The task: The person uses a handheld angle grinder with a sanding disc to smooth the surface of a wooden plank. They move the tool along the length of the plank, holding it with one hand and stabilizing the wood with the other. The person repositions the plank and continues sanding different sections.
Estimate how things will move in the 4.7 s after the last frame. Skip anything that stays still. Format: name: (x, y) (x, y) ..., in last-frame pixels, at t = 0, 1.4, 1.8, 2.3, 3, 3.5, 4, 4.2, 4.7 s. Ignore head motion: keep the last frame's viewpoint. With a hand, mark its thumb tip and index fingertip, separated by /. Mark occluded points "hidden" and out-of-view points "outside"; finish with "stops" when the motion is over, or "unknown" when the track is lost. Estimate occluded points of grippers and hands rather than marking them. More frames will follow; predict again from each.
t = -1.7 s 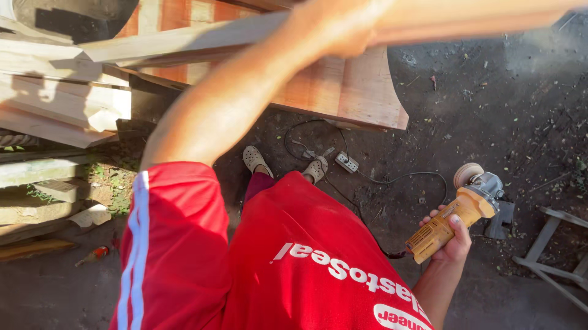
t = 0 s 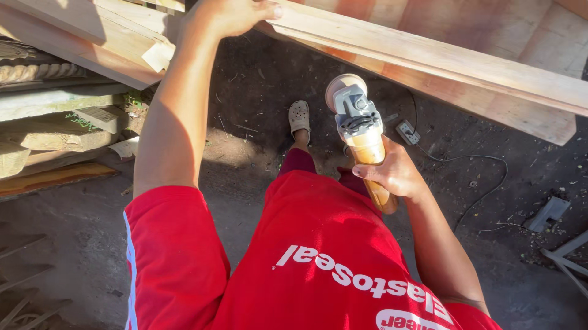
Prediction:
yellow angle grinder with sanding disc: (365, 142) (476, 145) (565, 176) outside (566, 203) (563, 192) outside (577, 203) (558, 190)
long pale wooden plank: hidden (509, 67) (450, 62) (372, 55) (415, 61) (454, 75) (453, 76) (461, 77) (459, 77)
right hand: (356, 170)/(359, 142) (462, 163)/(457, 149) (548, 191)/(539, 177) (575, 210)/(566, 196) (539, 220)/(542, 203) (541, 213)/(542, 195) (587, 221)/(581, 205) (551, 220)/(550, 203) (543, 209)/(543, 191)

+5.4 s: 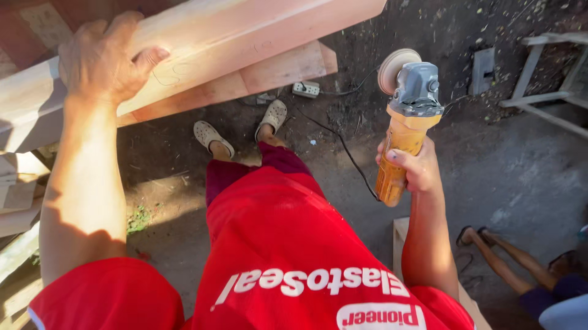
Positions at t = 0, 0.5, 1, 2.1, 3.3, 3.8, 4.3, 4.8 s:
yellow angle grinder with sanding disc: (408, 128) (377, 115) (325, 89) (436, 115) (338, 124) (395, 126) (361, 92) (358, 82)
long pale wooden plank: (161, 60) (166, 65) (175, 63) (151, 59) (176, 64) stops
left hand: (162, 54)/(132, 20) (163, 46)/(142, 24) (180, 64)/(142, 26) (168, 82)/(177, 28) (172, 84)/(135, 58) (175, 83)/(145, 52) (181, 83)/(147, 56) (185, 79)/(146, 54)
right hand: (393, 149)/(390, 127) (362, 149)/(364, 129) (318, 118)/(321, 96) (415, 139)/(411, 116) (328, 153)/(330, 131) (374, 153)/(374, 133) (349, 116)/(351, 100) (350, 111)/(352, 92)

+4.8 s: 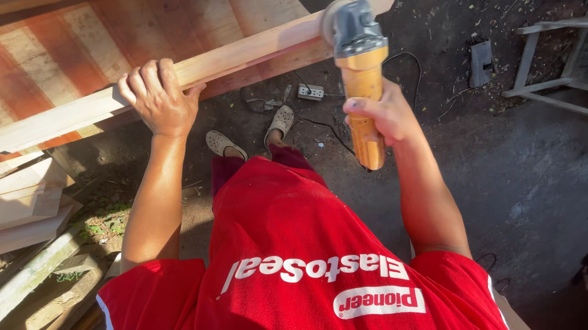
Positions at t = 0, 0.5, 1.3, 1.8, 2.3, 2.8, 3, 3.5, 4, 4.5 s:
yellow angle grinder with sanding disc: (361, 75) (364, 64) (289, 104) (154, 138) (75, 157) (191, 126) (236, 116) (230, 113) (375, 88) (429, 78)
long pale wooden plank: (188, 73) (184, 71) (228, 67) (205, 79) (205, 76) (208, 81) (214, 69) (245, 58) (255, 64) (239, 79)
left hand: (199, 87)/(167, 61) (198, 88)/(168, 60) (168, 95)/(111, 62) (106, 115)/(47, 95) (103, 109)/(67, 85) (71, 104)/(60, 86) (73, 105)/(55, 86) (100, 98)/(76, 91) (93, 108)/(70, 102) (37, 139)/(16, 135)
right hand: (356, 102)/(356, 86) (353, 89)/(352, 78) (284, 122)/(284, 114) (158, 164)/(166, 148) (79, 184)/(97, 162) (188, 146)/(198, 134) (228, 131)/(235, 124) (225, 135)/(234, 129) (366, 97)/(363, 98) (424, 84)/(414, 85)

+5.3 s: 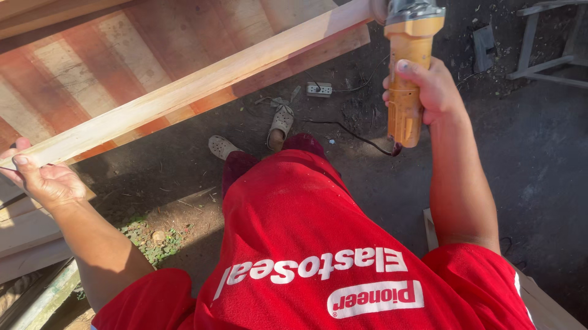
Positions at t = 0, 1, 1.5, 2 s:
yellow angle grinder with sanding disc: (410, 50) (445, 28) (240, 89) (103, 141)
long pale wooden plank: (225, 73) (226, 60) (220, 53) (176, 73)
left hand: (24, 161)/(8, 154) (26, 145)/(5, 140) (59, 142)/(45, 130) (60, 132)/(46, 111)
right hand: (401, 65)/(396, 64) (443, 39)/(429, 39) (240, 111)/(242, 105) (113, 169)/(124, 149)

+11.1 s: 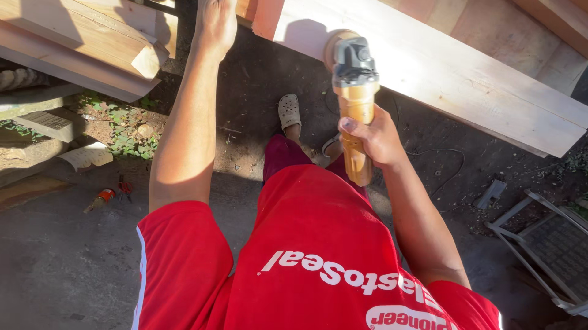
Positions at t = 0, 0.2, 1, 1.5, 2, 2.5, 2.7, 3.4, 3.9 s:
yellow angle grinder with sanding disc: (355, 102) (317, 80) (493, 122) (526, 144) (535, 146) (511, 156) (510, 151) (512, 159) (507, 165)
long pale wooden plank: (432, 69) (432, 69) (498, 56) (520, 74) (526, 79) (520, 79) (530, 80) (530, 83) (522, 84)
right hand: (345, 119)/(345, 109) (314, 104)/(317, 92) (485, 129)/(473, 130) (514, 148)/(503, 145) (522, 152)/(509, 148) (507, 161)/(498, 152) (503, 160)/(494, 152) (508, 165)/(495, 156) (499, 172)/(492, 163)

